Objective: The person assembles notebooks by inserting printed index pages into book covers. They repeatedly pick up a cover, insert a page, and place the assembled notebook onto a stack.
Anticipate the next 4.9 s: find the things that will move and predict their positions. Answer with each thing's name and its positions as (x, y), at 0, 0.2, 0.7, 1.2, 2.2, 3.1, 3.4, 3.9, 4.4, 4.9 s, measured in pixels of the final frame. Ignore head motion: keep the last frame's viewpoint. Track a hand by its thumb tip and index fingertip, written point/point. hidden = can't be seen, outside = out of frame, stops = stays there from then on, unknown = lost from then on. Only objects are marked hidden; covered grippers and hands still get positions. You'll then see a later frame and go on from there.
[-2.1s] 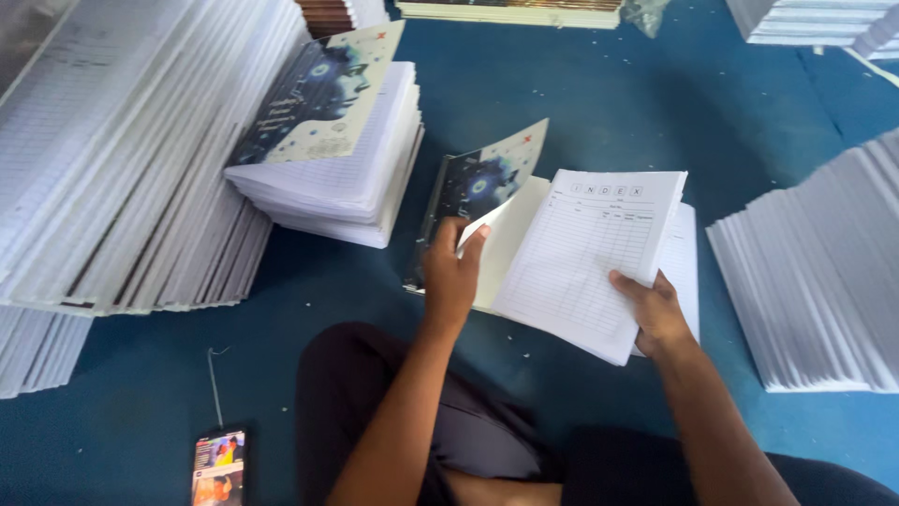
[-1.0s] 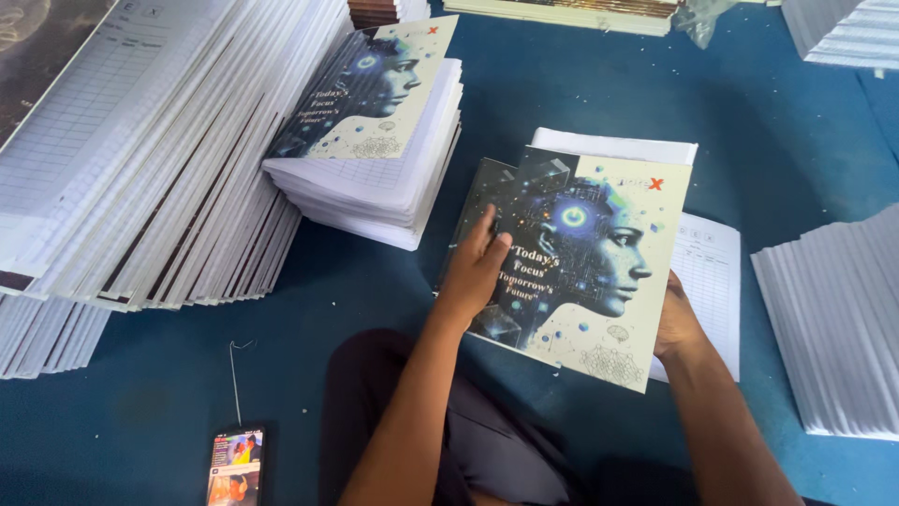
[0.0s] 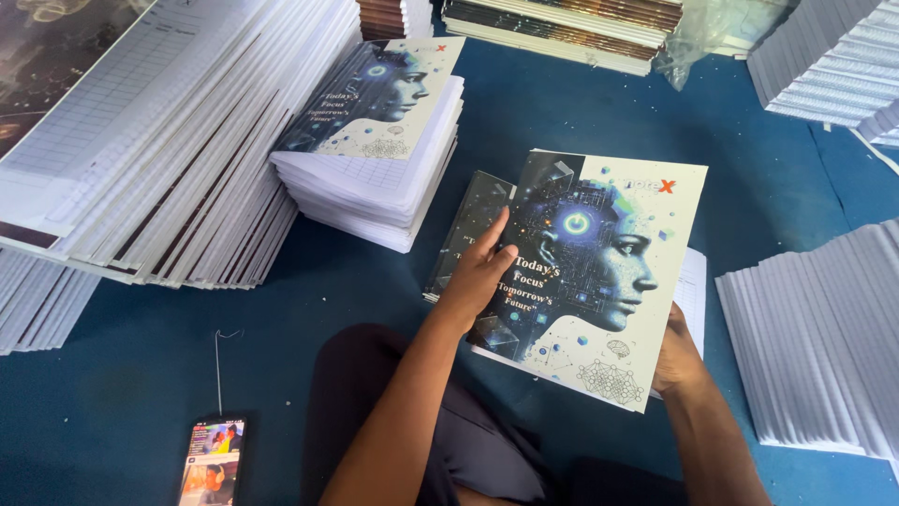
notebook cover with blue robot face: (593, 275) (591, 278) (593, 281) (595, 275) (526, 110) (365, 78) (365, 96) (363, 106) (365, 83) (365, 83)
left hand: (517, 247)/(507, 210) (517, 253)/(508, 215) (525, 257)/(535, 262) (527, 254)/(533, 258) (464, 210)/(492, 220) (478, 205)/(503, 216) (479, 206)/(499, 214) (479, 209)/(497, 216) (485, 219)/(498, 225) (545, 257)/(540, 270)
right hand: (626, 309)/(629, 290) (626, 315)/(629, 291) (640, 309)/(636, 296) (638, 303)/(642, 285) (581, 130)/(574, 110) (396, 78)/(403, 66) (396, 102)/(405, 94) (391, 122)/(435, 133) (464, 85)/(470, 129) (588, 218)/(596, 224)

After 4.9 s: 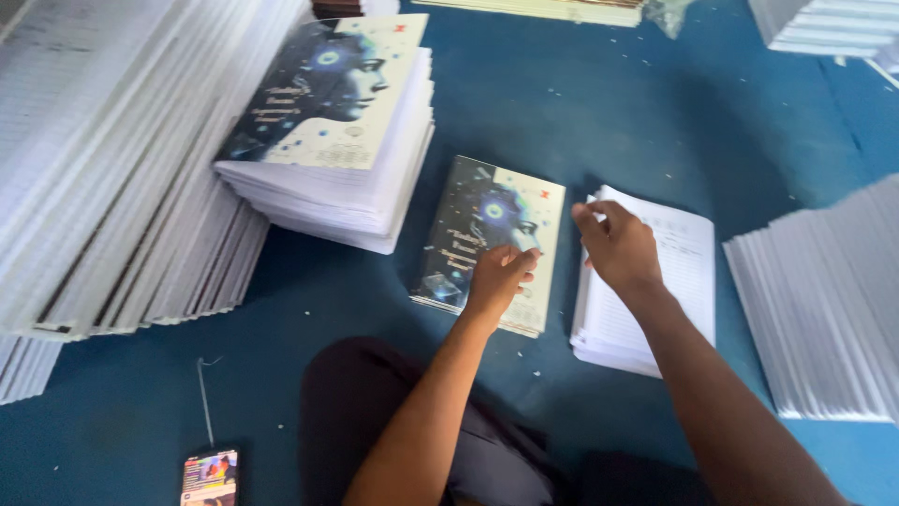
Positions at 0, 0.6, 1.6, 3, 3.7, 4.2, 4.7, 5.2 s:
folded printed index sheet: (653, 284) (653, 284) (648, 268) (626, 275) (647, 281) stops
left hand: (538, 253)/(534, 265) (594, 349)/(605, 321) (609, 318)/(605, 296) (523, 288)/(495, 257) (549, 280)/(539, 253) (573, 285)/(566, 259) (680, 306)/(683, 290) outside
right hand: (578, 210)/(588, 213) (673, 342)/(705, 338) (642, 320)/(657, 293) (646, 342)/(663, 313) outside outside outside outside

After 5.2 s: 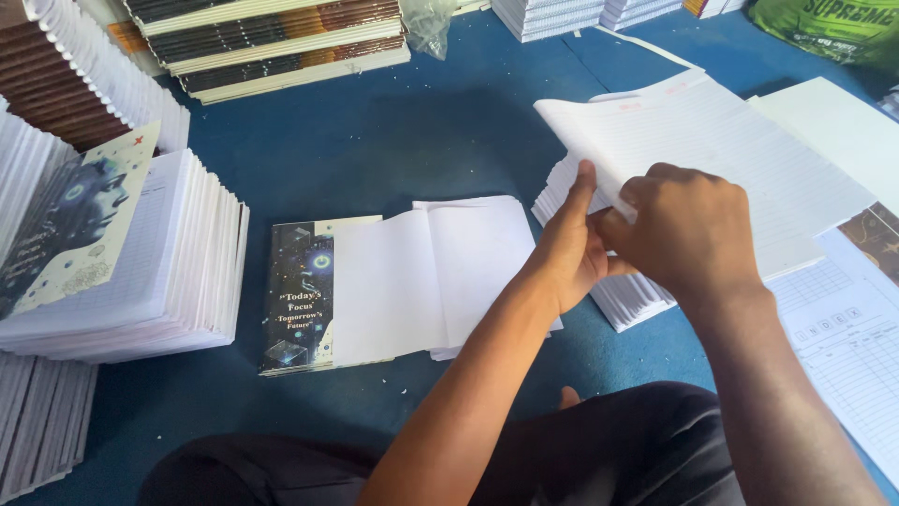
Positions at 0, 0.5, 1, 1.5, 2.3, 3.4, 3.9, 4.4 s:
folded printed index sheet: (435, 281) (435, 281) (435, 281) (435, 281) (406, 281) (385, 274) (472, 261) (454, 267)
bundle of ruled pages: (667, 176) (661, 180) (624, 213) (539, 242) (506, 239) (473, 263) (486, 257) hidden
left hand: (582, 166)/(633, 183) (621, 192)/(611, 180) (577, 224)/(568, 193) (471, 263)/(471, 224) (357, 321)/(316, 317) (343, 283)/(367, 277) (435, 329)/(431, 302) (381, 281)/(383, 268)
right hand: (605, 217)/(634, 212) (630, 217)/(631, 206) (675, 201)/(714, 178) (577, 242)/(594, 234) (537, 254)/(549, 237) (498, 268)/(510, 254) (504, 267)/(514, 256) (487, 273)/(491, 253)

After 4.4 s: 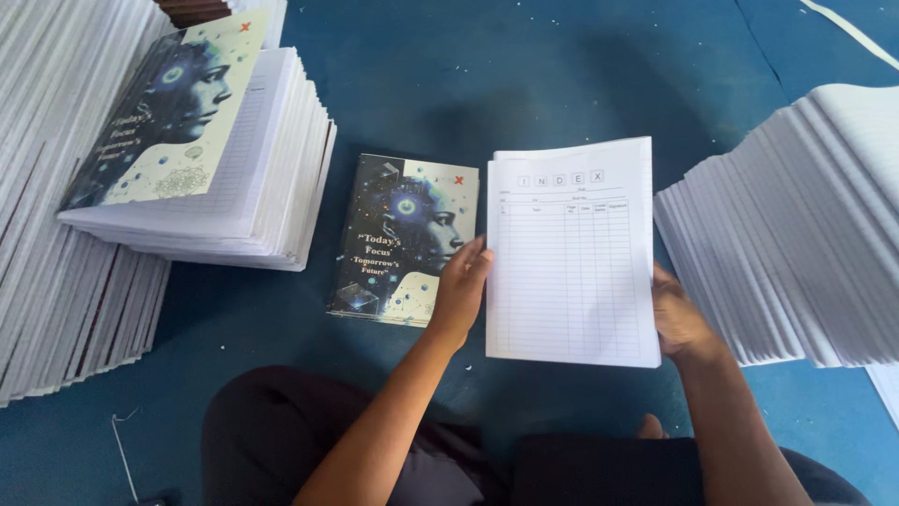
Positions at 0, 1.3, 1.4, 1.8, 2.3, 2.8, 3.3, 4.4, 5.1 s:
folded printed index sheet: (572, 256) (541, 269) (535, 268) (537, 267) (535, 266) (535, 265) (538, 263) (539, 269) (535, 275)
left hand: (490, 254)/(490, 237) (461, 245)/(489, 248) (457, 243)/(486, 246) (457, 242)/(489, 248) (454, 241)/(486, 246) (455, 241)/(488, 247) (456, 241)/(489, 247) (483, 259)/(497, 256) (482, 257)/(502, 255)
right hand: (615, 275)/(617, 249) (584, 295)/(583, 266) (583, 305)/(578, 266) (589, 279)/(580, 264) (590, 282)/(577, 264) (599, 278)/(578, 263) (606, 275)/(577, 263) (577, 294)/(583, 276) (623, 253)/(574, 262)

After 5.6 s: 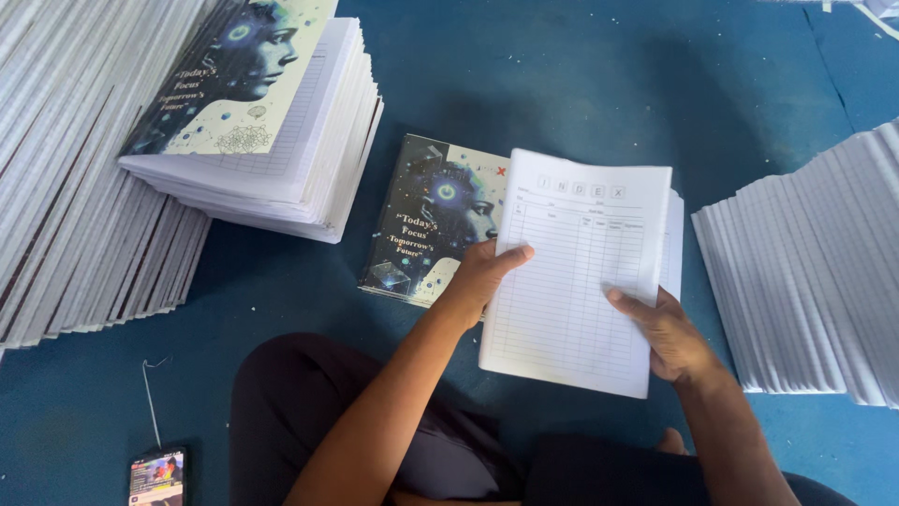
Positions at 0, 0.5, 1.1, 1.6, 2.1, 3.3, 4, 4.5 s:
folded printed index sheet: (577, 271) (633, 271) (632, 284) (607, 271) (528, 249) hidden hidden hidden
notebook cover with blue robot face: (435, 222) (435, 222) (449, 253) (445, 238) (436, 245) (486, 245) stops
left hand: (529, 253)/(536, 252) (483, 298)/(480, 257) (468, 305)/(468, 298) (443, 260)/(426, 258) (460, 288)/(446, 282) (404, 238)/(398, 203) stops
right hand: (607, 294)/(614, 283) (662, 292)/(667, 273) (660, 302)/(670, 279) (631, 292)/(641, 273) (521, 255)/(525, 241) (546, 259)/(542, 243) stops

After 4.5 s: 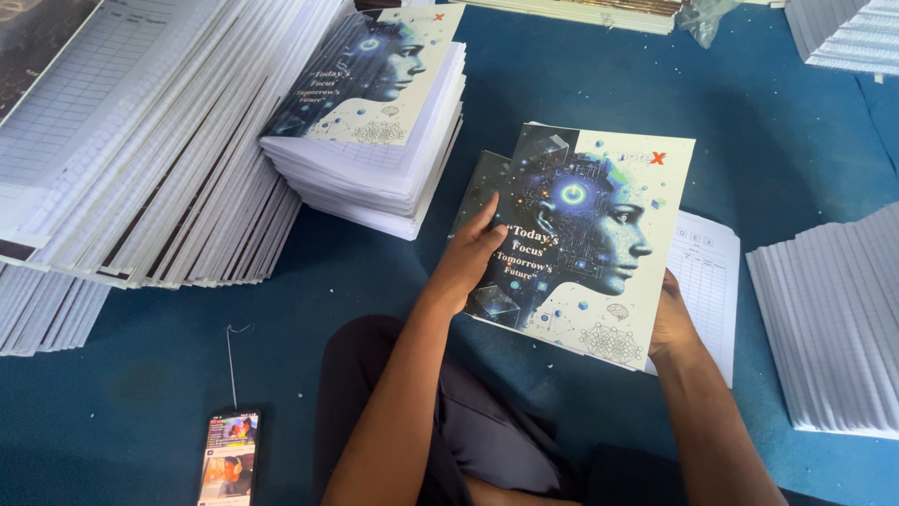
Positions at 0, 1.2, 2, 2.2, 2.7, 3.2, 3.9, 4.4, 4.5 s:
notebook cover with blue robot face: (586, 245) (587, 241) (573, 241) (573, 234) (516, 37) (365, 30) (364, 84) (361, 82) (357, 81)
left hand: (504, 230)/(498, 198) (517, 235)/(526, 236) (508, 230)/(516, 231) (498, 212)/(514, 223) (466, 192)/(488, 198) (467, 190)/(489, 196) (470, 187)/(494, 193) (479, 190)/(493, 195) (486, 194)/(493, 198)
right hand: (621, 269)/(618, 255) (618, 282)/(617, 261) (622, 271)/(616, 240) (626, 257)/(619, 225) (572, 68)/(562, 40) (404, 37)/(403, 20) (402, 96)/(404, 83) (397, 105)/(427, 125) (397, 91)/(429, 112)

